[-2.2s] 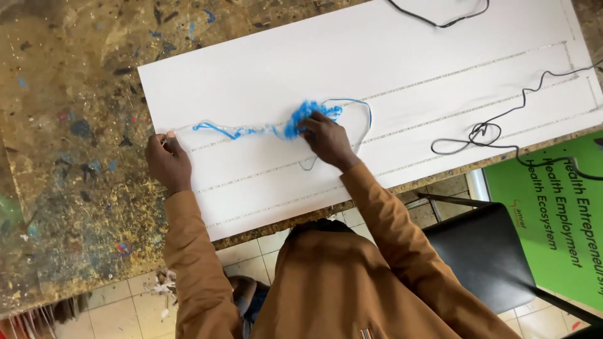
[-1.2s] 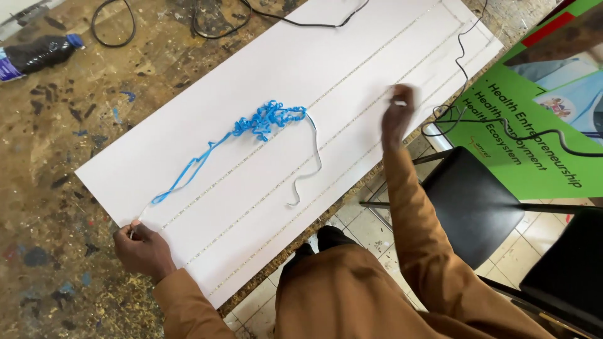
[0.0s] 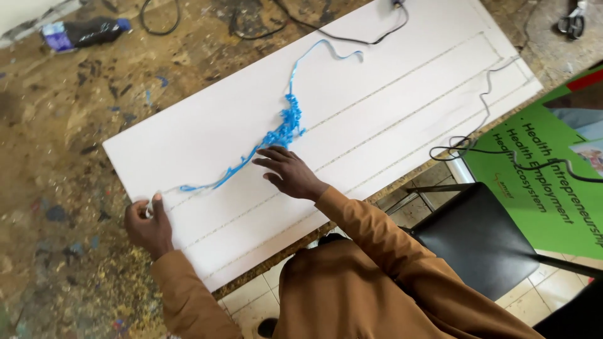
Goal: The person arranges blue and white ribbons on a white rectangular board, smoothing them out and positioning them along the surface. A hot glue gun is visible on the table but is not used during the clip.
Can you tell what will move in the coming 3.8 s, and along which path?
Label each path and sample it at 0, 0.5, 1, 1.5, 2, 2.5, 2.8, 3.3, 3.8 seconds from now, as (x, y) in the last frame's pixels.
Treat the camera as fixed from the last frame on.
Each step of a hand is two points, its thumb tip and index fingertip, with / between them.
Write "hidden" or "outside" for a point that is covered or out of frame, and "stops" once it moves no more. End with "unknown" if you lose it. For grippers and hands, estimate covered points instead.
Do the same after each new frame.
thin white ribbon strip: (166, 192) (159, 193) (148, 198) (132, 211) (132, 205) (135, 200) stops
left hand: (155, 193)/(146, 202) (147, 202)/(150, 206) (135, 204)/(146, 209) (109, 208)/(144, 207) (131, 216)/(135, 212) (135, 208)/(136, 206) (136, 208)/(136, 207) (136, 209)/(135, 209) (137, 209)/(134, 203)
right hand: (264, 175)/(253, 161) (253, 179)/(247, 172) (155, 222)/(149, 215) (154, 218)/(149, 219) (158, 218)/(150, 219) (158, 218)/(150, 219) (158, 219)/(149, 222) (157, 220)/(142, 223) (158, 220)/(144, 224)

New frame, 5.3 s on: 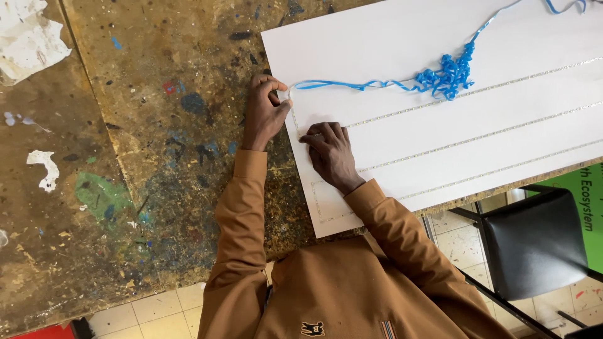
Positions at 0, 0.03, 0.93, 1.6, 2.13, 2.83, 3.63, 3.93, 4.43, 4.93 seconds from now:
thin white ribbon strip: (292, 105) (292, 104) (294, 105) (290, 96) (292, 91) (307, 87) (301, 88) stops
right hand: (315, 143)/(302, 141) (315, 143)/(302, 141) (314, 143)/(304, 128) (354, 141)/(347, 135) (309, 87)/(306, 87) (355, 95)/(352, 80) (324, 82)/(313, 88) (324, 83)/(312, 90) (322, 82)/(312, 88) (318, 82)/(309, 88)

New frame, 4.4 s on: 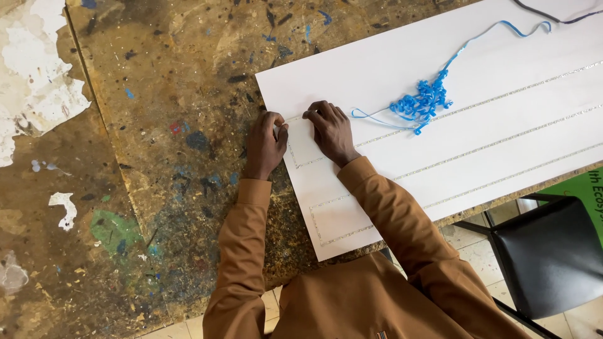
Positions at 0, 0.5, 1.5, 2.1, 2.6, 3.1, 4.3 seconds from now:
tangled blue ribbon: (422, 102) (422, 102) (422, 102) (422, 102) (422, 102) (422, 102) (507, 107)
thin white ribbon strip: (295, 118) (292, 118) (295, 121) (296, 122) (295, 122) (295, 111) (378, 105)
left hand: (283, 122)/(282, 122) (282, 126)/(282, 122) (279, 126)/(284, 125) (280, 127)/(284, 128) (269, 109)/(270, 87) (290, 123)/(273, 103) (489, 131)/(468, 109)
right hand: (314, 113)/(306, 119) (311, 113)/(303, 119) (311, 115)/(308, 122) (313, 117)/(308, 123) (314, 117)/(308, 122) (314, 112)/(303, 108) (485, 91)/(480, 89)

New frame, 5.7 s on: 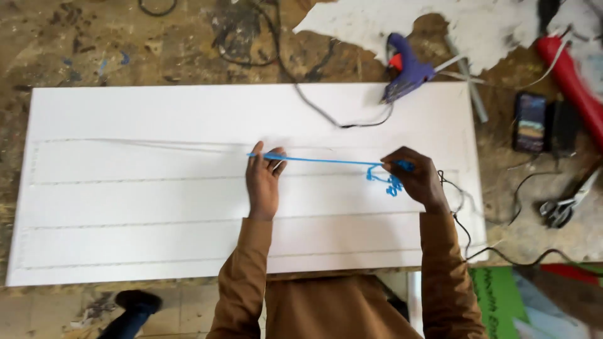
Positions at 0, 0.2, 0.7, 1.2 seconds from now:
tangled blue ribbon: (389, 176) (464, 165) (533, 152) (499, 156)
thin white ribbon strip: (188, 148) (223, 147) (247, 151) (246, 150)
left hand: (257, 152)/(262, 143) (267, 150)/(279, 143) (310, 148)/(322, 143) (317, 148)/(335, 146)
right hand: (383, 165)/(381, 162) (457, 143)/(458, 141) (441, 141)/(457, 126) (460, 146)/(453, 144)

